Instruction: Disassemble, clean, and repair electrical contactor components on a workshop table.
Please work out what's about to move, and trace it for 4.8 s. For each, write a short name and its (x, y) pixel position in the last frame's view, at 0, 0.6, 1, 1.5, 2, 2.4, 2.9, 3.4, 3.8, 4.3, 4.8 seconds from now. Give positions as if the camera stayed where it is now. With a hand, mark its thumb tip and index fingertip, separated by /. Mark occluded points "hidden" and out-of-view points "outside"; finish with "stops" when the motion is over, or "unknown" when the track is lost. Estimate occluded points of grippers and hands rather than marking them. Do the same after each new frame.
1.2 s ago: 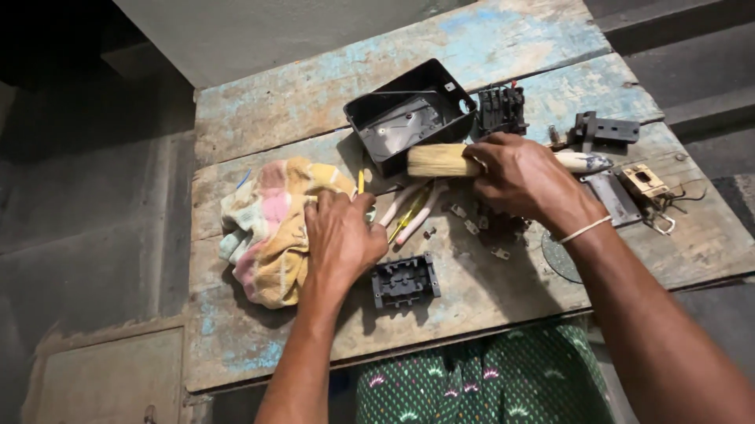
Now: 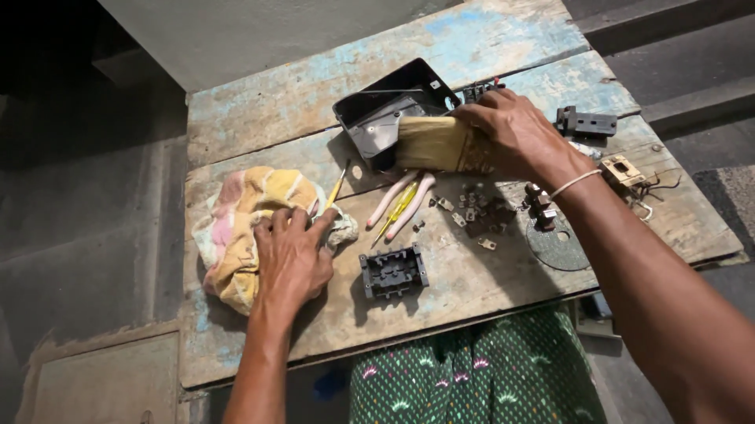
green-handled screwdriver: (330, 201) (327, 213) stops
small metal contact piece: hidden hidden hidden (430, 204) (444, 204) (443, 202) (448, 202) (449, 207) (453, 212) (432, 199) (443, 206)
left hand: (326, 253)/(330, 214) (320, 238)/(316, 212) (317, 233)/(315, 210) (427, 218)/(430, 187) (442, 207)/(438, 194) (431, 203)/(436, 184) (440, 204)/(444, 191) (450, 217)/(452, 192) (448, 225)/(453, 201) (439, 213)/(439, 188) (449, 224)/(446, 200)
right hand: (481, 154)/(459, 112) (464, 172)/(456, 162) (461, 192)/(447, 186) (449, 207)/(443, 192) (448, 211)/(450, 198) (448, 219)/(444, 193) (454, 217)/(452, 195) (458, 211)/(455, 200) (464, 215)/(455, 215) (486, 225)/(468, 207) (465, 205)/(459, 204)

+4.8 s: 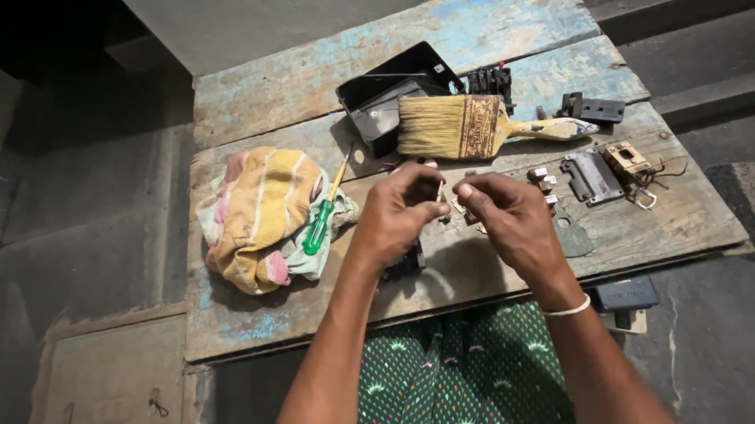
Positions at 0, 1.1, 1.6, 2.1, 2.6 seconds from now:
small metal contact piece: (441, 192) (455, 202) (453, 204) hidden hidden
left hand: (447, 210)/(445, 187) (450, 204)/(462, 199) (445, 205)/(457, 199) (447, 230)/(436, 209) (418, 270)/(420, 238)
right hand: (463, 191)/(457, 190) (472, 195)/(473, 202) (467, 202)/(466, 195) (527, 171)/(524, 167) (478, 205)/(471, 201)

